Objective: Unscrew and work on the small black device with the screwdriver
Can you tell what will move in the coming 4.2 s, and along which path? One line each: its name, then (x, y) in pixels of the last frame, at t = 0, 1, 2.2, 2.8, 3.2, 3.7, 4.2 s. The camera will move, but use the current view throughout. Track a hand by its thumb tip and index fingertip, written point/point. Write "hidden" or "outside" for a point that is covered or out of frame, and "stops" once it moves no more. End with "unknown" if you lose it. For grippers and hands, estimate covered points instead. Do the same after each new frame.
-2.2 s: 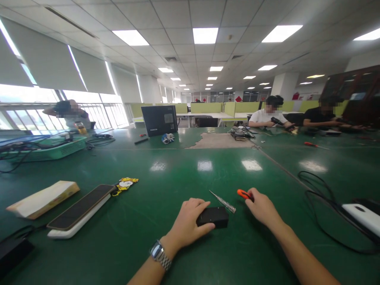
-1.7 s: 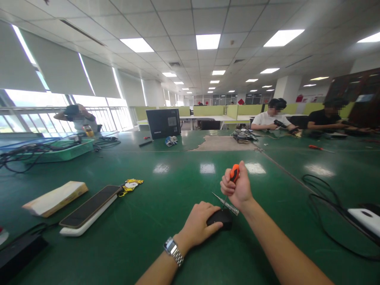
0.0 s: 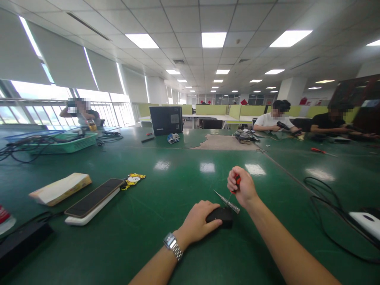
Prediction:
small black box-shaped device: (219, 218) (220, 215) (220, 209) stops
orange and black screwdriver: (235, 188) (226, 197) (227, 186) (228, 189) (225, 189) (223, 192) (222, 193)
left hand: (222, 223)/(222, 208) (223, 224)/(222, 209) (216, 212)/(220, 204) stops
right hand: (234, 168)/(236, 177) (223, 180)/(225, 192) (231, 170)/(226, 173) (230, 169)/(226, 172) (227, 170)/(225, 170) (223, 172)/(221, 173) (220, 174)/(219, 176)

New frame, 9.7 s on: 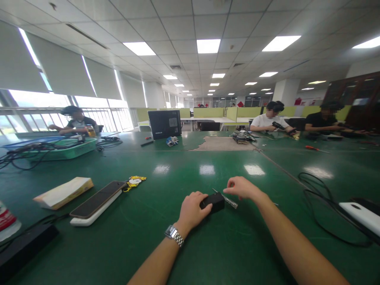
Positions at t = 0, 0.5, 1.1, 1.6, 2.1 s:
clear-handled tester screwdriver: (227, 199) (234, 187) (234, 190) (226, 202) (218, 204)
right hand: (226, 192)/(230, 192) (239, 187)/(241, 191) (243, 189)/(242, 191) (237, 209)/(236, 205) (230, 215)/(228, 209)

